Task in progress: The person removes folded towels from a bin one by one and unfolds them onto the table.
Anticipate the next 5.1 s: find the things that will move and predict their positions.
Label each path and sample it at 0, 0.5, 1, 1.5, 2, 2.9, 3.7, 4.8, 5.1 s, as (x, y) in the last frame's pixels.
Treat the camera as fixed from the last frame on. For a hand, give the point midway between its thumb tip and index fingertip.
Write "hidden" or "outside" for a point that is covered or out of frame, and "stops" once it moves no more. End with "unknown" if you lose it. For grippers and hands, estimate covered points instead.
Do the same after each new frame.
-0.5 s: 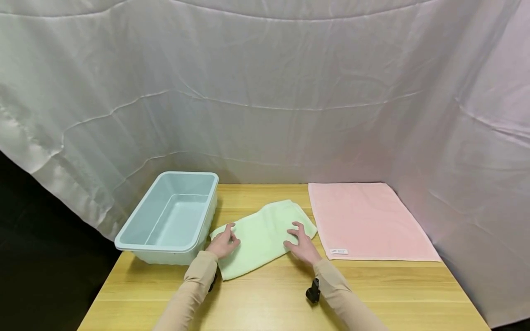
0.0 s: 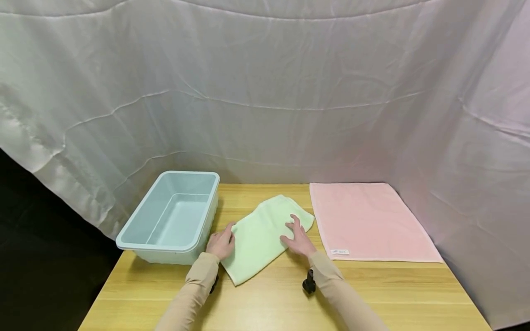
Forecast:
left hand: (236, 229) (235, 229) (232, 230) (233, 234) (238, 238) (235, 243) stops
right hand: (288, 225) (286, 229) (283, 231) (284, 227) (284, 223) (260, 233) (253, 239) (254, 243) (251, 244)

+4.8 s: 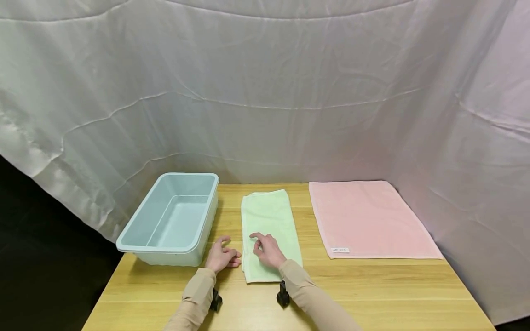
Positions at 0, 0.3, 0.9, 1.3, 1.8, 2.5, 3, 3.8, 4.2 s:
left hand: (235, 245) (234, 245) (229, 243) (230, 243) (233, 240) (240, 239) (250, 230) (236, 226) (231, 226)
right hand: (254, 243) (251, 244) (249, 244) (253, 243) (254, 242) (261, 237) (275, 232) (294, 229) (311, 231)

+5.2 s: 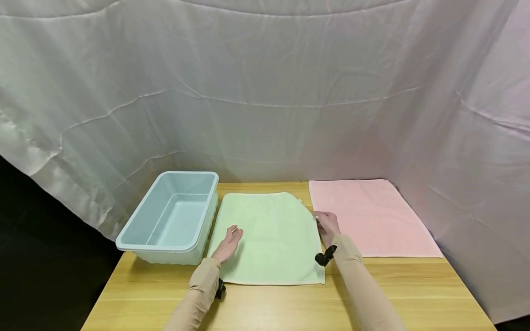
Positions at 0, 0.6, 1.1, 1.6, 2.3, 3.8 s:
right hand: (316, 214) (307, 201) (316, 211) (306, 222) (305, 221) (308, 235)

